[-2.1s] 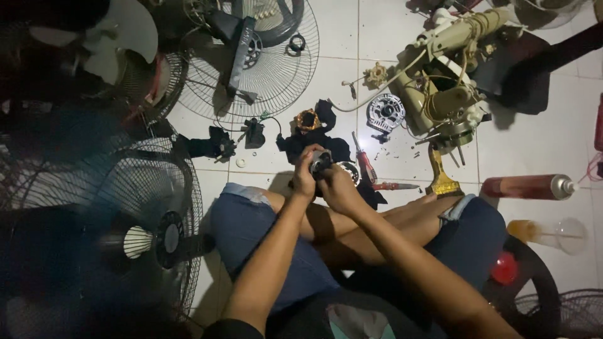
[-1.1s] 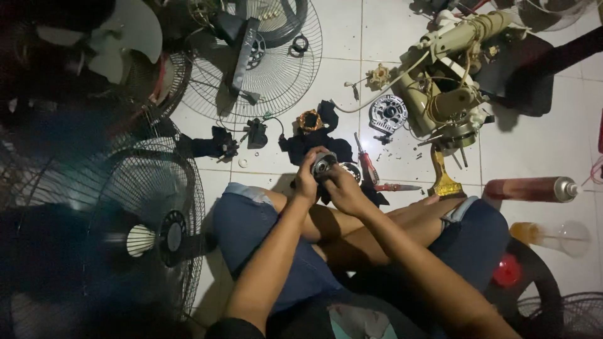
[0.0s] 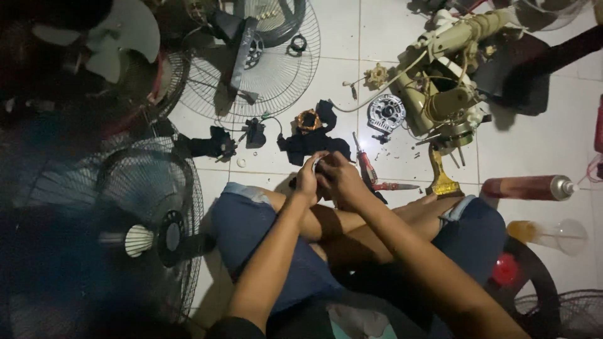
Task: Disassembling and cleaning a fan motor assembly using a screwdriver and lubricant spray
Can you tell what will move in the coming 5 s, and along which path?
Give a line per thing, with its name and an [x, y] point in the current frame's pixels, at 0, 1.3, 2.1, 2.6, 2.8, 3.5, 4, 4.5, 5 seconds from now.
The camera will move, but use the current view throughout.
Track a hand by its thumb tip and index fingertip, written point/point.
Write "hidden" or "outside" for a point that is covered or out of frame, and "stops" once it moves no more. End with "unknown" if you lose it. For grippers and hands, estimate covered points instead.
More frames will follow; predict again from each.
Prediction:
black cleaning rag: [330, 190] [339, 191] [335, 187] [336, 184] [338, 186] [335, 186] [366, 190] [334, 191] [335, 187]
left hand: [316, 155]/[326, 154] [321, 155]/[330, 155] [324, 160]/[331, 166] [326, 157]/[333, 159] [320, 155]/[330, 155] [319, 155]/[329, 154] [321, 154]/[328, 155] [316, 150]/[325, 150] [314, 151]/[324, 149]
right hand: [316, 178]/[317, 171] [342, 186]/[341, 181] [321, 185]/[321, 184] [334, 181]/[336, 179] [328, 184]/[332, 184] [324, 172]/[322, 165] [317, 182]/[314, 176] [326, 178]/[326, 175] [329, 179]/[328, 175]

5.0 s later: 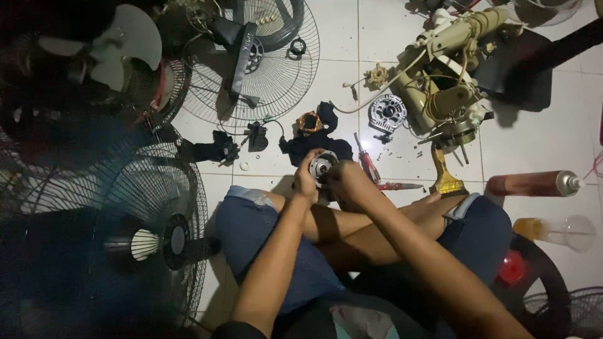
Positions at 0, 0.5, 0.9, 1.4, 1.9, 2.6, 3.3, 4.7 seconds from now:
black cleaning rag: [336, 188] [334, 183] [333, 189] [330, 183] [358, 170] [324, 184] [334, 188] [339, 188]
right hand: [330, 180]/[328, 176] [331, 167]/[332, 160] [324, 173]/[329, 160] [325, 180]/[330, 168] [367, 152]/[374, 142] [318, 185]/[317, 165] [330, 193]/[327, 173] [335, 179]/[335, 171]

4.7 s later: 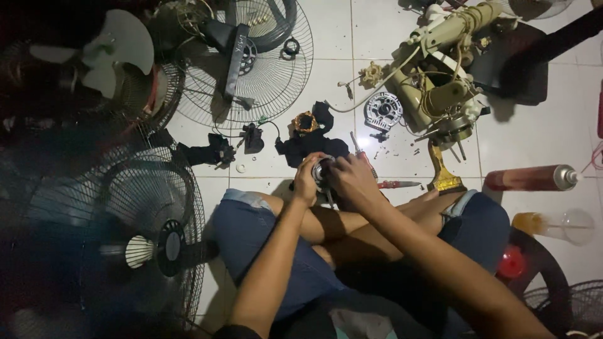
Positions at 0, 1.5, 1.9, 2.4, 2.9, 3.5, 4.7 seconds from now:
black cleaning rag: [335, 186] [362, 181] [351, 184] [360, 182] [340, 188] [339, 184] [346, 182]
right hand: [331, 177]/[331, 170] [366, 157]/[365, 152] [323, 168]/[317, 162] [321, 157]/[328, 156] [331, 172]/[340, 169] [321, 165]/[322, 160] [349, 166]/[344, 157]

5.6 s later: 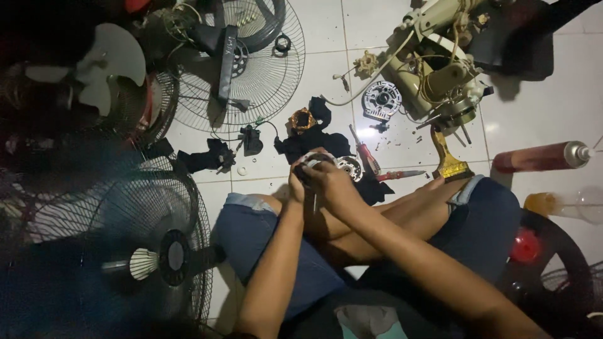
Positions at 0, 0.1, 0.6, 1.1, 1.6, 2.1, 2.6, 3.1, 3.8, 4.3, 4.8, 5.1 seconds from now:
silver motor end housing: [315, 166] [315, 169] [323, 175] [326, 175] [329, 176] [330, 187] [310, 161] [308, 163] [311, 164] [316, 165] [326, 169] [332, 172]
black cleaning rag: [366, 190] [369, 191] [348, 185] [364, 184] [349, 188] [345, 193] [342, 197] [333, 200] stops
red and white screwdriver: [365, 153] [365, 153] [365, 153] [365, 153] [365, 153] [365, 153] [365, 153] [366, 150] [286, 244] [284, 237] [276, 226] [283, 221]
left hand: [305, 154]/[319, 151] [302, 157]/[321, 152] [309, 165]/[331, 155] [315, 163]/[331, 155] [324, 159]/[331, 160] [333, 167]/[340, 174] [294, 148]/[305, 141] [289, 156]/[306, 143] [296, 154]/[311, 144] [303, 156]/[317, 145] [316, 157]/[314, 140] [324, 156]/[317, 141]
right hand: [314, 184]/[302, 172] [315, 192]/[304, 180] [352, 175]/[342, 170] [336, 185]/[329, 179] [343, 184]/[341, 176] [333, 180]/[329, 173] [346, 191]/[345, 187] [364, 169]/[376, 165] [349, 199]/[347, 183] [346, 197]/[343, 180] [340, 192]/[336, 177] [342, 184]/[344, 174]

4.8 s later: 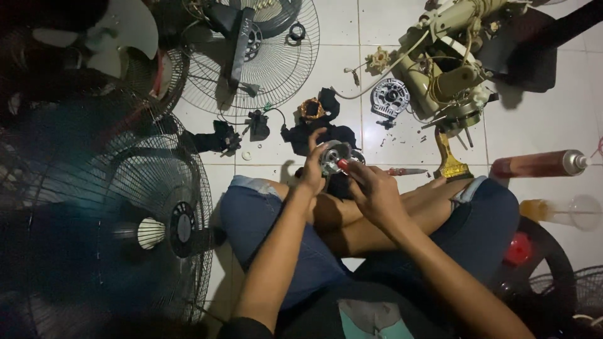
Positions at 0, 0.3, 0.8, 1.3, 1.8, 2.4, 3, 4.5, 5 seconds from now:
silver motor end housing: [334, 158] [340, 162] [315, 146] [315, 148] [319, 150] [324, 154] [331, 157] [323, 156] [319, 154]
red and white screwdriver: [346, 167] [350, 165] [360, 167] [373, 174] [373, 170] [348, 175] [346, 175] [335, 185] [334, 179]
left hand: [326, 145]/[324, 129] [333, 145]/[327, 130] [301, 133]/[301, 129] [300, 136]/[302, 131] [305, 137]/[314, 131] [308, 138]/[328, 135] [322, 141]/[319, 136] [308, 138]/[326, 135] [303, 140]/[320, 138]
right hand: [349, 181]/[346, 165] [351, 173]/[354, 163] [366, 176]/[364, 164] [375, 199]/[369, 160] [377, 187]/[365, 155] [346, 188]/[337, 166] [339, 189]/[338, 169] unknown

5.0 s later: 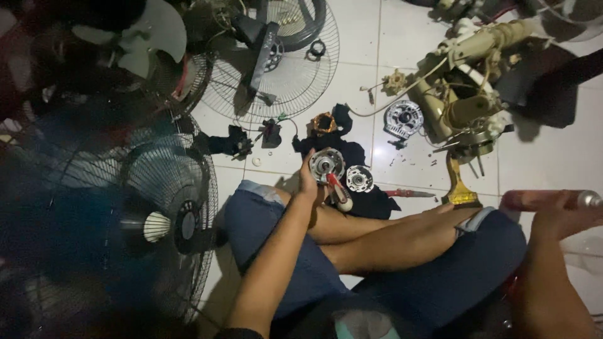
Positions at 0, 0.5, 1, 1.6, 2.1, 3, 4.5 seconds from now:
red lubricant spray can: [549, 201] [560, 186] [379, 204] [366, 197] [365, 198] [365, 199] [546, 194]
right hand: [570, 191]/outside [551, 198]/[570, 198] [366, 210]/[379, 180] [359, 204]/[369, 176] [357, 204]/[370, 178] [362, 205]/[370, 179] [566, 177]/[594, 186]

